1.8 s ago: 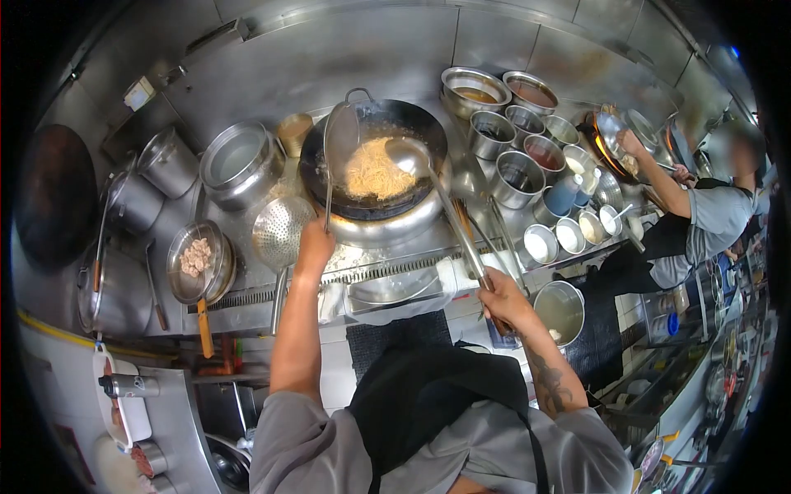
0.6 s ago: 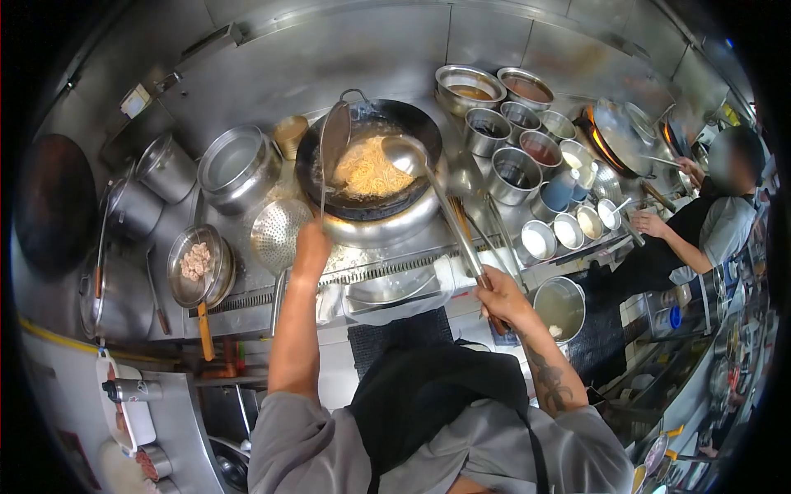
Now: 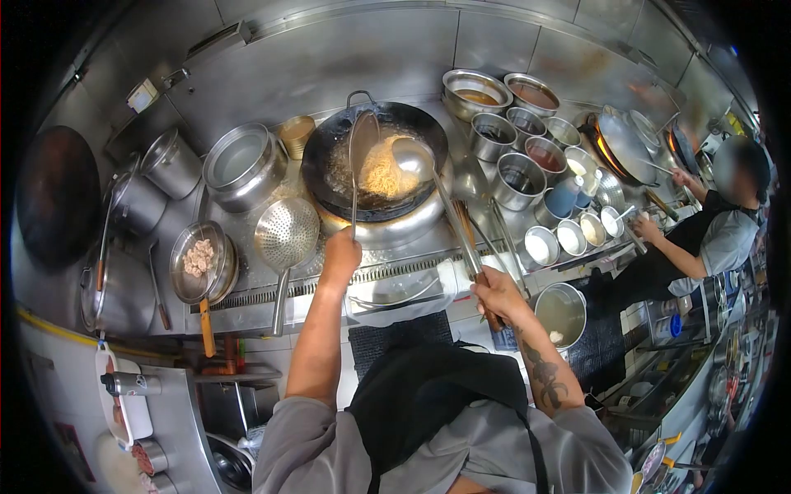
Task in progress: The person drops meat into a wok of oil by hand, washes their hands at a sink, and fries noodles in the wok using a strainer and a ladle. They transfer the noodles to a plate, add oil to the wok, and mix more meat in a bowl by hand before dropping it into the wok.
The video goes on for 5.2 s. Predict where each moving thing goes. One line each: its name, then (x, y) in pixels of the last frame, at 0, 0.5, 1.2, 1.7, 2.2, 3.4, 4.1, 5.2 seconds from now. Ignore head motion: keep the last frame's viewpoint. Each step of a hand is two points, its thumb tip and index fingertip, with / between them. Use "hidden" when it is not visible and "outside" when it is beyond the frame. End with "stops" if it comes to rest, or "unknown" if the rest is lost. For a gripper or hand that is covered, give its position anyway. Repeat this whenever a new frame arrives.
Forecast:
wire mesh strainer: (363, 151) (357, 138) (362, 149) (366, 149) (321, 140) (351, 128) (351, 146) (331, 142)
left hand: (353, 241)/(356, 239) (341, 224)/(344, 217) (349, 241)/(352, 238) (349, 238)/(352, 233) (315, 230)/(315, 223) (330, 209)/(335, 204) (340, 238)/(344, 231) (328, 229)/(330, 220)

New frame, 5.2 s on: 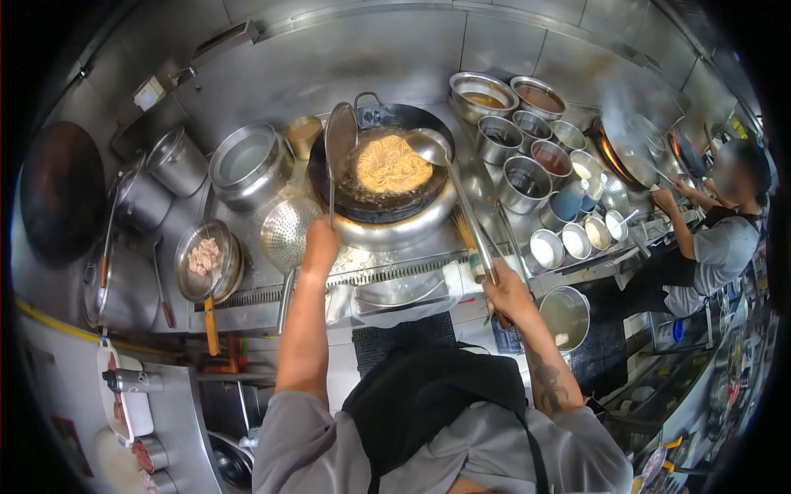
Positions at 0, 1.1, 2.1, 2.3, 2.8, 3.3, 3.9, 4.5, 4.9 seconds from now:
wire mesh strainer: (340, 143) (345, 146) (348, 132) (344, 142) (368, 145) (355, 132) (372, 144) (372, 135) (346, 143)
long steel ladle: (454, 177) (455, 177) (439, 193) (448, 177) (447, 186) (440, 193) (447, 188) (439, 194) (450, 174)
left hand: (335, 229)/(337, 221) (337, 232)/(342, 225) (340, 218)/(343, 213) (337, 232)/(342, 226) (362, 243)/(366, 235) (344, 220)/(350, 216) (359, 241)/(364, 234) (354, 222)/(359, 216) (339, 233)/(343, 225)
right hand: (485, 282)/(484, 275) (486, 278)/(484, 271) (479, 293)/(478, 286) (483, 284)/(481, 276) (478, 286)/(479, 283) (474, 299)/(476, 289) (475, 292)/(479, 287) (473, 298)/(474, 291) (484, 282)/(486, 269)

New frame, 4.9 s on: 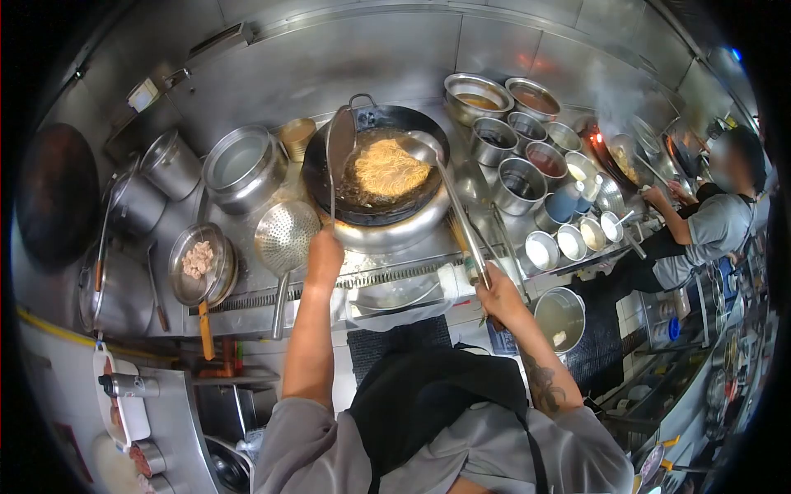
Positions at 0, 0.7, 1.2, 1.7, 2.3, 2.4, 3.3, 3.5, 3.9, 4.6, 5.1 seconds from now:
wire mesh strainer: (340, 146) (353, 137) (345, 148) (362, 146) (340, 149) (348, 151) (319, 137) (317, 140) (329, 162) (386, 179) (377, 176)
long steel ladle: (445, 177) (436, 194) (450, 178) (441, 190) (448, 180) (446, 181) (454, 170) (450, 168) (448, 167) (452, 159) (475, 161)
round nest of yellow noodles: (392, 168) (386, 171) (390, 169) (388, 174) (388, 173) (387, 173) (387, 168) (387, 168) (387, 168) (385, 161) (378, 155)
left hand: (333, 237)/(337, 228) (339, 226)/(344, 221) (338, 243)/(341, 236) (349, 240)/(353, 233) (333, 245)/(336, 239) (340, 249)/(343, 241) (318, 227)/(319, 221) (316, 227)/(316, 224) (335, 240)/(336, 239) (363, 230)/(367, 232) (357, 232)/(362, 237)
right hand: (479, 285)/(481, 272) (469, 294)/(473, 288) (475, 279)/(476, 275) (468, 291)/(472, 286) (480, 286)/(479, 279) (478, 284)/(477, 279) (484, 286)/(484, 278) (482, 284)/(481, 275) (479, 283)/(478, 274) (475, 252)/(477, 246) (489, 252)/(494, 247)

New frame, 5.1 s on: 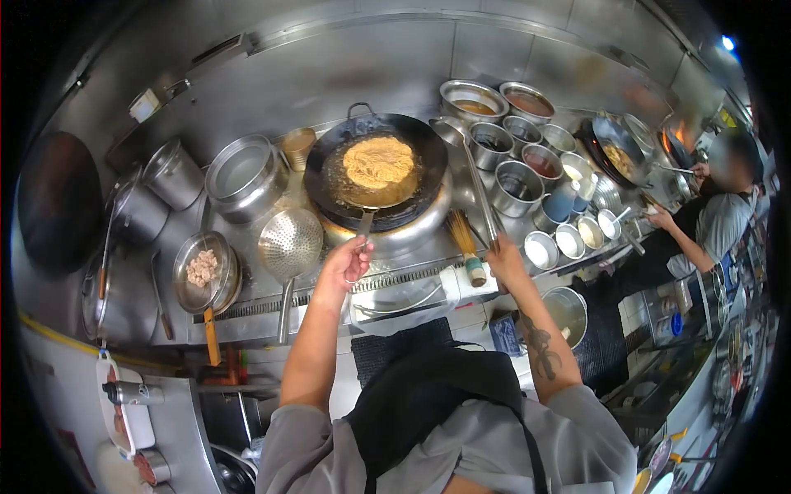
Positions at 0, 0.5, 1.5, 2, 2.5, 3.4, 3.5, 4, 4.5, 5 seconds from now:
wire mesh strainer: (377, 183) (377, 185) (377, 180) (377, 180) (377, 180) (377, 180) (377, 180) (383, 175) (402, 176) (396, 167)
long steel ladle: (472, 164) (488, 211) stops
left hand: (360, 236)/(365, 241) (363, 255)/(366, 256) (373, 334)/(365, 333) (398, 337)/(409, 337) (394, 345)/(408, 347) (346, 396)/(345, 398) (349, 397)/(349, 399) (466, 343)/(456, 324) (477, 330)/(468, 305) (431, 356)/(416, 340)
right hand: (489, 252)/(493, 247) (500, 285)/(506, 277) (504, 322)/(501, 314) (423, 339)/(424, 339) (399, 353)/(395, 355) (396, 284)/(386, 294) (381, 253)/(370, 262) (415, 221)/(413, 225) (448, 219)/(443, 222) (445, 211)/(440, 214)

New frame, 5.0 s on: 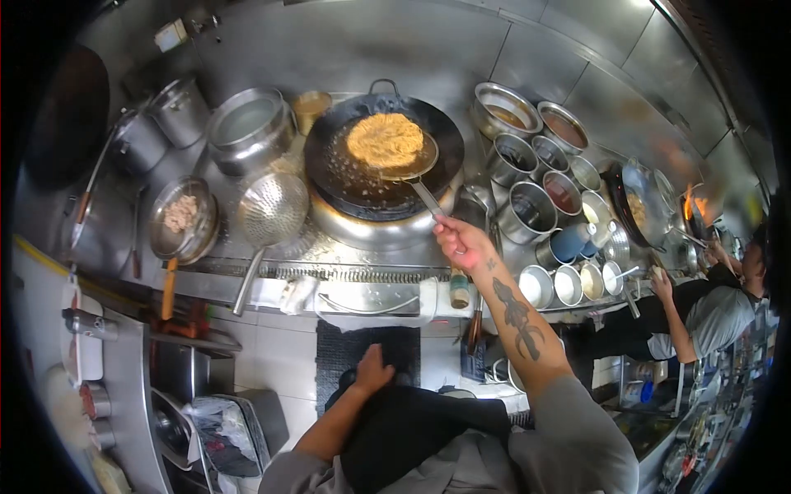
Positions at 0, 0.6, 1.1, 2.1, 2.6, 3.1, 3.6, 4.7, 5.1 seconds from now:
wire mesh strainer: (405, 156) (392, 159) (392, 158) (404, 145) (419, 19) (411, 109) (422, 143) (433, 104) (450, 113)
round nest of yellow noodles: (386, 141) (377, 149) (378, 146) (389, 127) outside (389, 89) (397, 132) (323, 135) (253, 174)
perforated steel skimmer: (272, 211) (272, 211) (272, 211) (263, 217) (267, 221) (244, 206) (259, 156) (302, 152) (237, 197)
left hand: (389, 366)/(378, 345) (238, 348)/(229, 337) (223, 308)/(229, 306) (250, 282)/(251, 283) (252, 283)/(256, 283) (238, 292)/(237, 290) (247, 257)/(244, 251) (294, 231)/(293, 233) (236, 280)/(236, 278)
right hand: (444, 219)/(437, 220) (419, 225)/(414, 227) (394, 218)/(391, 224) (406, 239)/(399, 231) (457, 139)/(436, 123) (447, 235)/(438, 215) (454, 248)/(445, 236) (454, 216)/(448, 203) (466, 211)/(465, 201)

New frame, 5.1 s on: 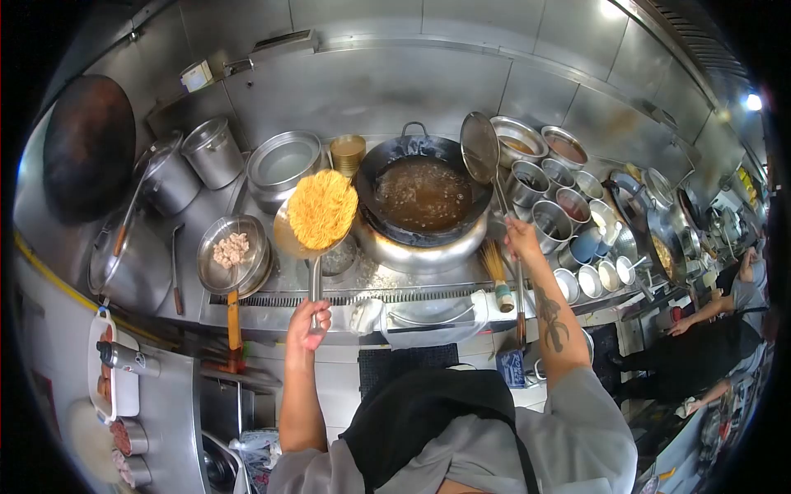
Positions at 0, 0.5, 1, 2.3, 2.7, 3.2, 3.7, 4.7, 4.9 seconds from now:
wire mesh strainer: (480, 149) (454, 170) (391, 97) hidden hidden hidden hidden hidden hidden
round nest of yellow noodles: (323, 209) (332, 242) (323, 242) (320, 234) (327, 226) (572, 364) outside outside outside
perforated steel skimmer: (309, 230) (324, 256) (316, 255) hidden (302, 237) (515, 312) outside outside outside
left hand: (321, 302)/(320, 301) (336, 318)/(337, 319) (313, 349)/(324, 348) (336, 323)/(333, 321) (310, 323)/(310, 319) (433, 434)/(442, 419) outside outside outside
right hand: (509, 228)/(505, 221) (492, 228)/(485, 225) (429, 170)/(424, 167) (459, 300)/(473, 277) (514, 413)/(529, 397) outside outside outside outside

